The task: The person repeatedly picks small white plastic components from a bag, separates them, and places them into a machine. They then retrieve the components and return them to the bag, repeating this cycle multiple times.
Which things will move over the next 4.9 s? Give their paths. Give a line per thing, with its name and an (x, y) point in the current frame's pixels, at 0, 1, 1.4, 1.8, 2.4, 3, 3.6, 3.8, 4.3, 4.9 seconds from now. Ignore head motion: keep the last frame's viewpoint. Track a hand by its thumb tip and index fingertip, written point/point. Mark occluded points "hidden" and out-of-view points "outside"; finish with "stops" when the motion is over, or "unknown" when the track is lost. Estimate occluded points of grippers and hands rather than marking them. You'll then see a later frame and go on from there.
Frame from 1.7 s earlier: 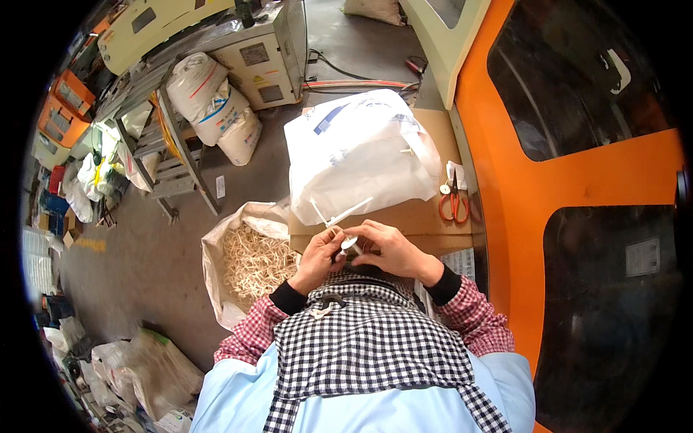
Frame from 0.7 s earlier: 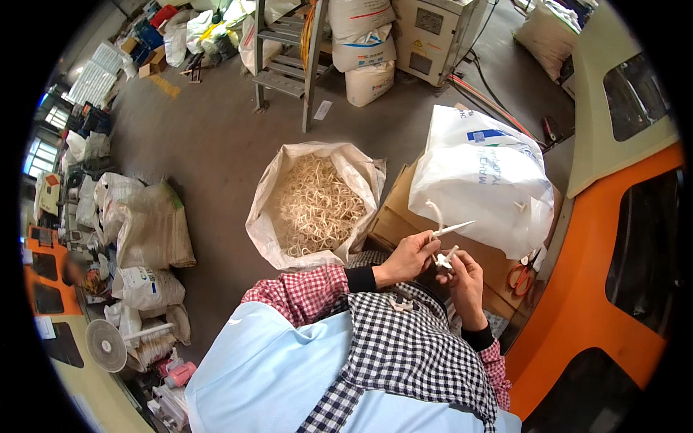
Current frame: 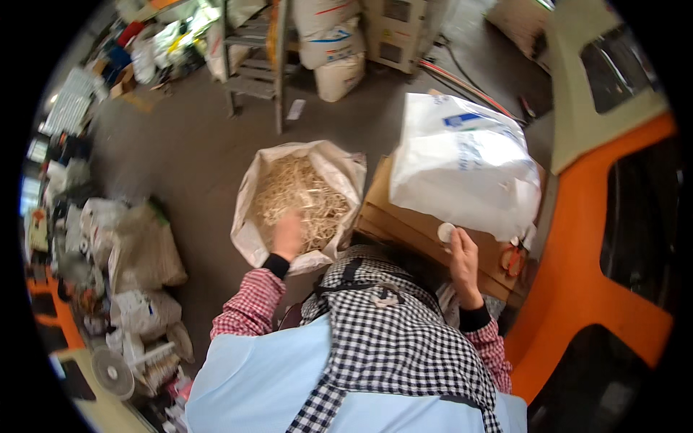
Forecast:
white plastic bag: (466, 165) (465, 166) (456, 163) (453, 173) (456, 176) (464, 181) (462, 171) (464, 172) (512, 217) (512, 217)
left hand: (303, 222)/(298, 215) (456, 209)/(456, 210) (419, 210)/(431, 198) (413, 219)/(426, 213) (468, 149)/(459, 138) (499, 145)/(486, 144) (406, 236)/(421, 213) (400, 241)/(425, 219) (447, 335)/(450, 332) outside
right hand: (453, 229)/(444, 232) (462, 265)/(465, 264) (478, 227)/(473, 231) (468, 234)/(481, 239) (465, 241)/(477, 241) (427, 221)/(446, 202) (455, 192)/(474, 179) (473, 175)/(491, 174) outside outside

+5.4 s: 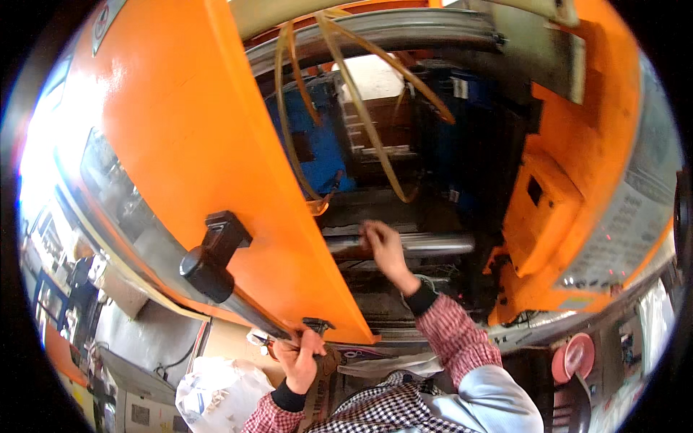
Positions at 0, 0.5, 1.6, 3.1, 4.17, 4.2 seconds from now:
orange sliding machine door: (162, 195) (124, 225) (175, 230) stops
white branched plastic runner: hidden (346, 132) (321, 380) hidden hidden hidden
left hand: (308, 331)/(311, 331) (263, 326)/(264, 334) (312, 382)/(317, 374) (404, 283)/(415, 287) (369, 269)/(375, 264) (370, 268)/(376, 264)
right hand: (370, 228)/(364, 225) (360, 124)/(355, 132) (349, 390)/(337, 378) (419, 294)/(416, 288) (368, 182)/(367, 182) (365, 175)/(364, 175)

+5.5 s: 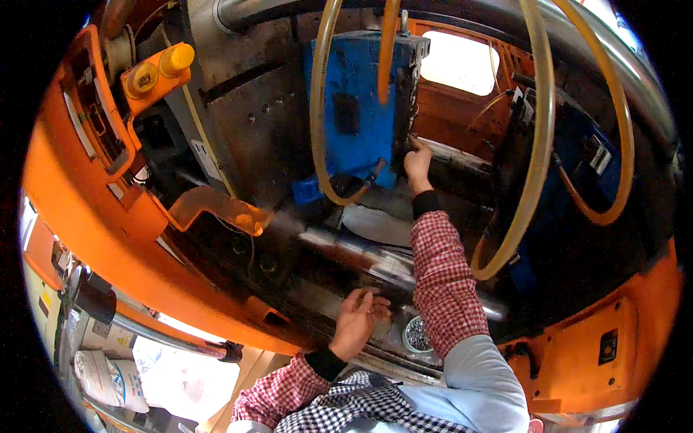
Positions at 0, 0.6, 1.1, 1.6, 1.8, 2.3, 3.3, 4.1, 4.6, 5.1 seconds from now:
left hand: (367, 291)/(377, 293) (366, 273)/(375, 289) (367, 281)/(384, 291) (366, 299)/(378, 310) (366, 298)/(378, 310) (364, 301)/(369, 297) (369, 293)/(380, 290) (362, 303)/(370, 297) (351, 287)/(372, 292) (354, 292)/(380, 295)
right hand: (411, 153)/(410, 140) (376, 284)/(375, 276) (412, 209)/(410, 205) (412, 125)/(420, 113) (412, 123)/(421, 111) (408, 132)/(421, 114) (416, 203)/(413, 202) (414, 106)/(420, 91) (385, 195)/(386, 186) (376, 313)/(375, 305)

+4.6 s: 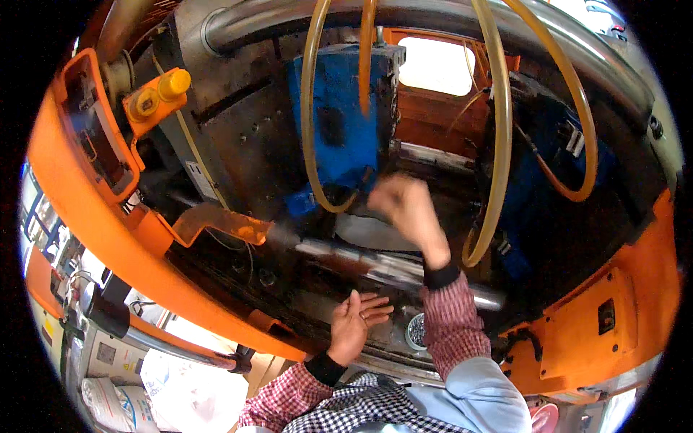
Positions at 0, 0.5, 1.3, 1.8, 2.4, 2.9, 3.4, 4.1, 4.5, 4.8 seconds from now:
orange sliding machine door: (108, 260) (108, 260) (108, 260) (108, 260) (104, 176) (201, 154) (370, 270) (349, 297) stops
white plastic disc with stem: hidden hidden hidden hidden hidden hidden hidden (220, 365) (223, 377) (226, 387)
white plastic disc with stem: hidden hidden hidden hidden hidden hidden hidden (213, 374) (216, 383) (219, 391)
left hand: (359, 290)/(379, 295) (362, 295)/(387, 297) (359, 306)/(379, 298) (360, 310)/(378, 304) (224, 344)/(200, 322) (308, 391)/(315, 386) outside/(517, 426) outside/(449, 425) outside (227, 422)/(235, 419)
right hand: (387, 199)/(387, 190) (385, 314)/(383, 307) (416, 105)/(423, 100) (409, 86)/(419, 82) (419, 134)/(432, 105) (361, 400)/(366, 395) (373, 402)/(379, 399) (315, 389)/(315, 384) (233, 361)/(227, 355) (226, 383)/(222, 380)

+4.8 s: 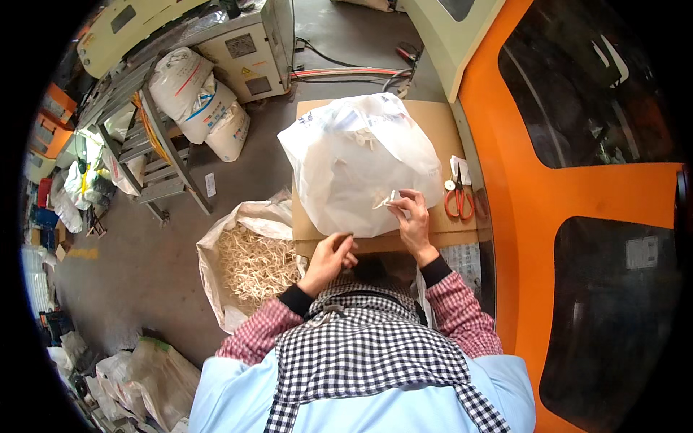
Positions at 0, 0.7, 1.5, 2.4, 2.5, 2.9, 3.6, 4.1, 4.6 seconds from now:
white branched plastic runner: (388, 201) (360, 213) (345, 197) (383, 235) (377, 217) (360, 215) (366, 221) (364, 227) (370, 224)
white plastic disc with stem: (400, 215) (390, 242) (385, 183) (376, 179) stops
white plastic disc with stem: (381, 206) (371, 225) (357, 210) hidden hidden hidden hidden hidden hidden
white plastic disc with stem: (359, 193) (347, 203) (334, 191) (353, 205) (356, 207) (364, 213) hidden hidden hidden
white plastic disc with stem: hidden (323, 188) (311, 174) (397, 258) (386, 226) (373, 194) (383, 204) (366, 222) (373, 237)
left hand: (351, 239)/(355, 240) (364, 226)/(366, 221) (349, 213)/(348, 209) (356, 239)/(370, 227) (356, 232)/(366, 220) (351, 225)/(356, 216) (349, 230)/(356, 223) (363, 236)/(376, 246) (356, 239)/(360, 231)
right hand: (394, 206)/(396, 201) (388, 250)/(395, 229) (381, 183)/(379, 198) (376, 220)/(372, 233) (377, 200)/(376, 213) (377, 191)/(363, 181) (389, 210)/(389, 202) (372, 232)/(371, 209) (371, 230)/(373, 232)

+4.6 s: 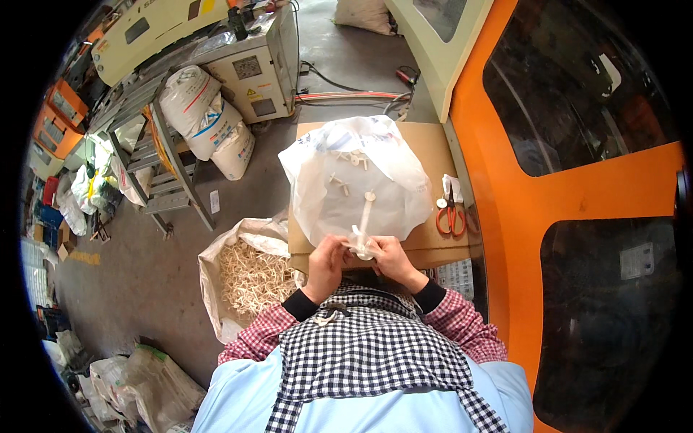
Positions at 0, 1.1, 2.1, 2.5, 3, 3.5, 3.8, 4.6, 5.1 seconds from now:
white branched plastic runner: (361, 238) (348, 230) (351, 280) (322, 251) (361, 291) hidden hidden hidden hidden
white plastic disc with stem: (365, 251) (351, 256) (338, 264) (334, 267) (347, 261) (373, 216) (378, 193) (379, 201) hidden
left hand: (347, 251)/(351, 244) (341, 247)/(346, 250) (328, 291)/(328, 278) (313, 268)/(318, 268) (330, 290)/(331, 283) (254, 247)/(244, 250) (283, 273)/(278, 270) (297, 262)/(295, 260) (307, 263)/(305, 260)
right hand: (362, 244)/(364, 247) (361, 257)/(359, 246) (345, 268)/(345, 277) (335, 265)/(331, 274) (351, 250)/(350, 262) (377, 211)/(372, 217) (376, 185)/(378, 190) (375, 194)/(373, 195) (371, 205)/(371, 207)

